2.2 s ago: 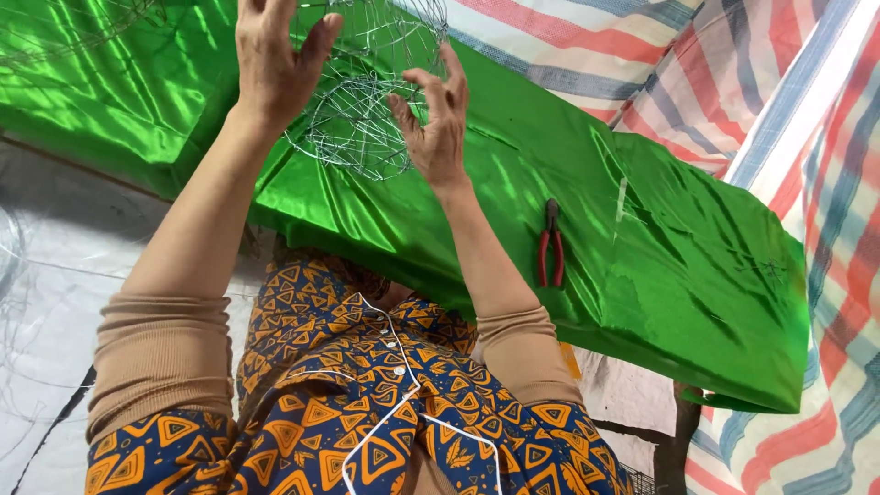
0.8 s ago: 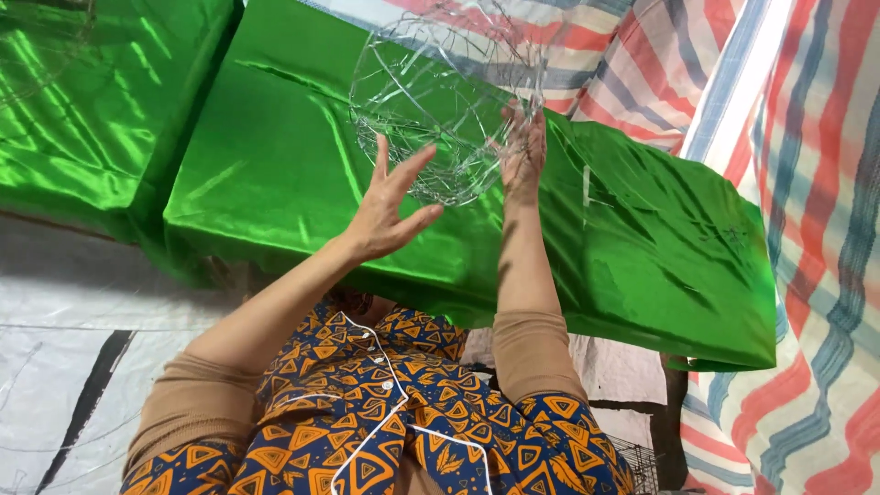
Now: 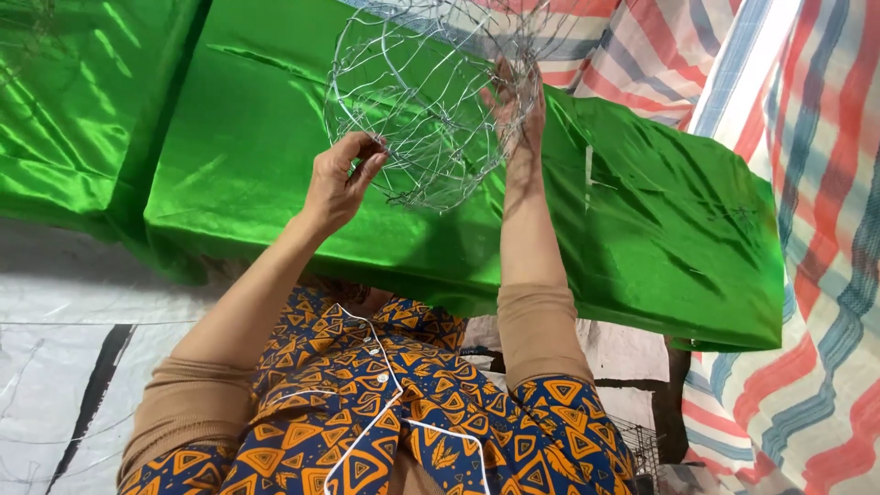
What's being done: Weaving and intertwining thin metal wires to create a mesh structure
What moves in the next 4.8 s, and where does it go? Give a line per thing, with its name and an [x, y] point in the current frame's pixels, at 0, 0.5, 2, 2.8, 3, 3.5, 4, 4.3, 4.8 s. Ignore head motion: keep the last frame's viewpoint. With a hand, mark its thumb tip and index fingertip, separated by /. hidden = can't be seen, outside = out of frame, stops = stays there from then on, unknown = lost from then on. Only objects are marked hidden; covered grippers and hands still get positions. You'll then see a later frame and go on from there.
woven silver wire mesh basket: [426, 99] [414, 100] [425, 118] [427, 116] [423, 115] [422, 121] stops
left hand: [387, 156]/[386, 146] [399, 180]/[390, 173] [416, 195]/[412, 192] [391, 194]/[385, 178] [407, 183]/[388, 159] [416, 184]/[413, 190] [421, 187]/[414, 199] stops
right hand: [531, 70]/[528, 56] [482, 154]/[466, 159] [412, 178]/[436, 167] [422, 191]/[432, 165] [428, 189]/[429, 172] [442, 169]/[450, 151] [429, 168]/[441, 198] stops

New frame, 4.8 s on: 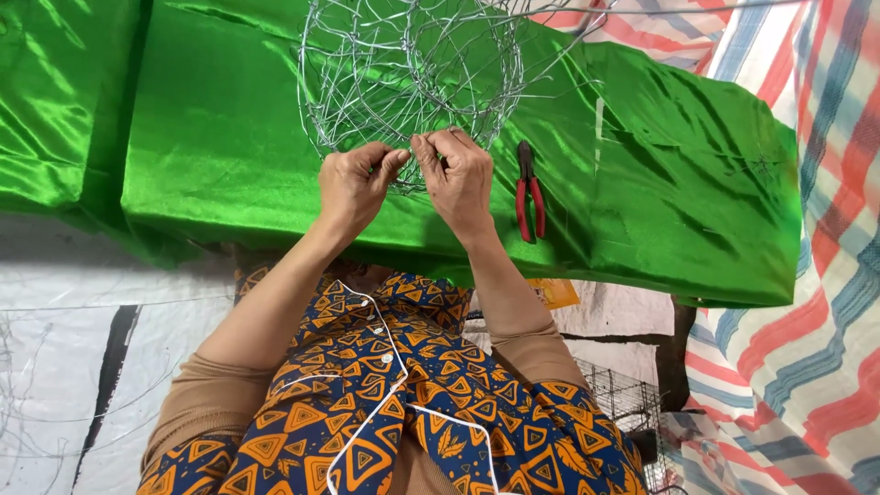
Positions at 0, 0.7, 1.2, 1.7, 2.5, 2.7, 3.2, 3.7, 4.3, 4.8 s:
woven silver wire mesh basket: [410, 77] [405, 74] [398, 71] [395, 75] [398, 71] [399, 73] [394, 80] [391, 69] [402, 80] [395, 77]
left hand: [403, 150]/[399, 168] [387, 155]/[382, 138] [392, 152]/[394, 147] [384, 152]/[389, 152] [373, 159]/[370, 146] [312, 128]/[317, 112] [290, 109]/[283, 79] [341, 167]/[317, 126] [379, 186]/[366, 143] [377, 172]/[374, 152]
right hand: [415, 133]/[424, 161] [431, 133]/[427, 116] [411, 127]/[412, 102] [403, 133]/[401, 109] [451, 135]/[456, 118] [463, 139]/[473, 123] [503, 134]/[492, 105] [531, 66]/[495, 48] [538, 110]/[538, 89] [409, 144]/[404, 134]

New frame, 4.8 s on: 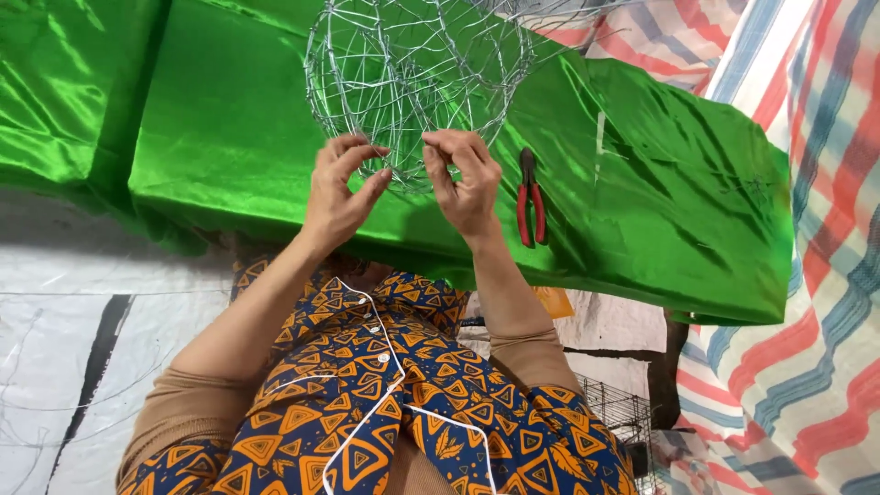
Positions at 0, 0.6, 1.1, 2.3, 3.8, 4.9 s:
woven silver wire mesh basket: [415, 80] [411, 74] [411, 74] [402, 74] [375, 65] [378, 61]
left hand: [391, 172]/[389, 152] [393, 150]/[401, 125] [402, 160]/[395, 149] [401, 167]/[384, 147] [377, 131]/[362, 137] [376, 152]/[385, 141]
right hand: [425, 146]/[422, 136] [434, 131]/[434, 112] [396, 126]/[417, 115] [401, 143]/[426, 123] [395, 147]/[407, 130] [411, 134]/[415, 111]

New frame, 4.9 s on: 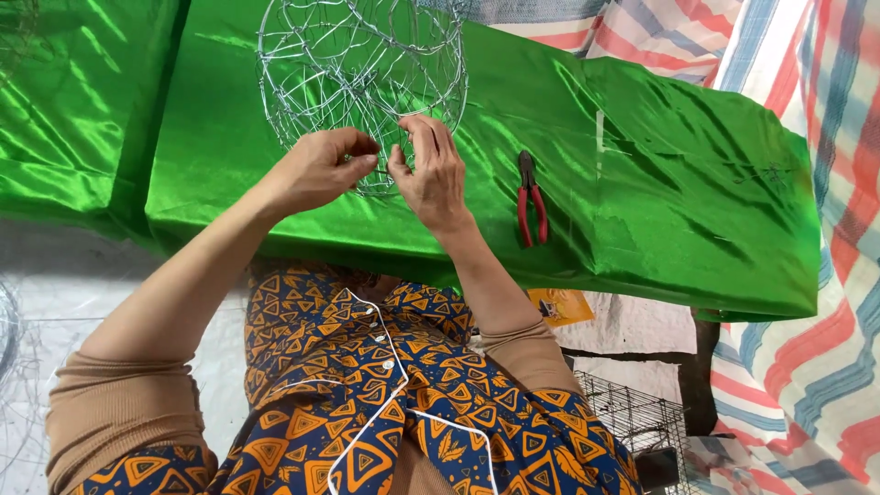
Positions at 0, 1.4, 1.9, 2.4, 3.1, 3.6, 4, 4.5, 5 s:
woven silver wire mesh basket: [363, 76] [361, 79] [355, 88] [351, 87] [357, 88] [364, 79] [385, 89] [391, 105] [374, 108]
left hand: [367, 162]/[376, 151] [365, 150]/[377, 138] [386, 171]/[366, 149] [364, 168]/[354, 155] [313, 140]/[306, 124] [286, 110]/[282, 70] [323, 153]/[330, 117] [367, 194]/[379, 167] [366, 202]/[371, 168]
right hand: [400, 143]/[401, 121] [400, 145]/[397, 126] [396, 137]/[402, 116] [392, 147]/[396, 117] [404, 148]/[404, 128] [463, 113]/[461, 86] [503, 70]/[483, 43] [506, 67]/[477, 63] [407, 178]/[416, 156]

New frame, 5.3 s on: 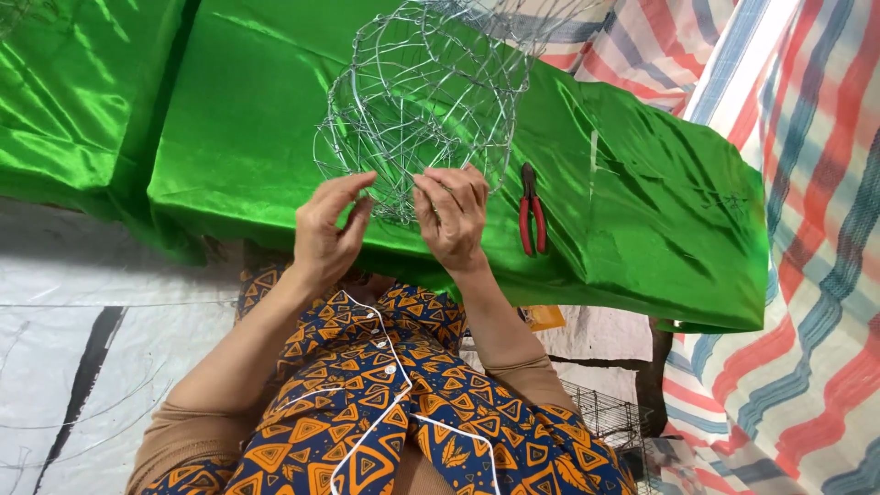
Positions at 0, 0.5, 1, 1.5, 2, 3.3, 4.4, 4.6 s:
woven silver wire mesh basket: [419, 115] [426, 87] [437, 87] [434, 109] [432, 98] [439, 107] [453, 119] [455, 117]
left hand: [365, 199]/[375, 175] [381, 167]/[387, 161] [393, 169]/[397, 164] [400, 176]/[395, 145] [401, 177]/[392, 162] [361, 127]/[366, 108] [412, 172]/[407, 185] [415, 171]/[412, 181]
right hand: [415, 187]/[414, 176] [413, 173]/[417, 164] [422, 168]/[425, 168] [429, 180]/[432, 161] [417, 178]/[413, 164] [450, 190]/[441, 178] [441, 194]/[441, 176] [426, 192]/[430, 162]

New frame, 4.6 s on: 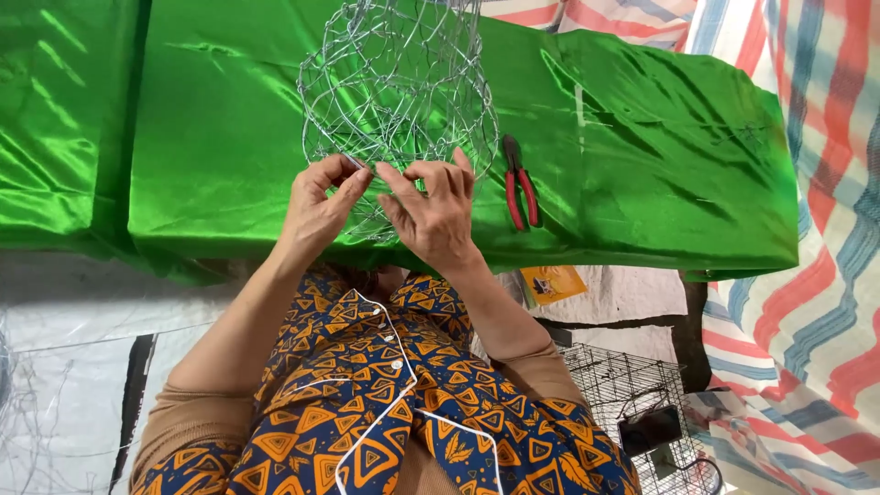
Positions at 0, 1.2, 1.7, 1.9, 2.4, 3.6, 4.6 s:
left hand: [370, 172]/[371, 183] [369, 175]/[368, 187] [373, 175]/[374, 187] [374, 172]/[375, 186] [379, 172]/[383, 191] [384, 179]/[390, 195] [291, 152]/[286, 135]
right hand: [379, 193]/[378, 162] [374, 189]/[383, 163] [415, 198]/[411, 176] [422, 196]/[426, 166] [404, 189]/[422, 176] [408, 185]/[428, 166] [504, 219]/[518, 206]

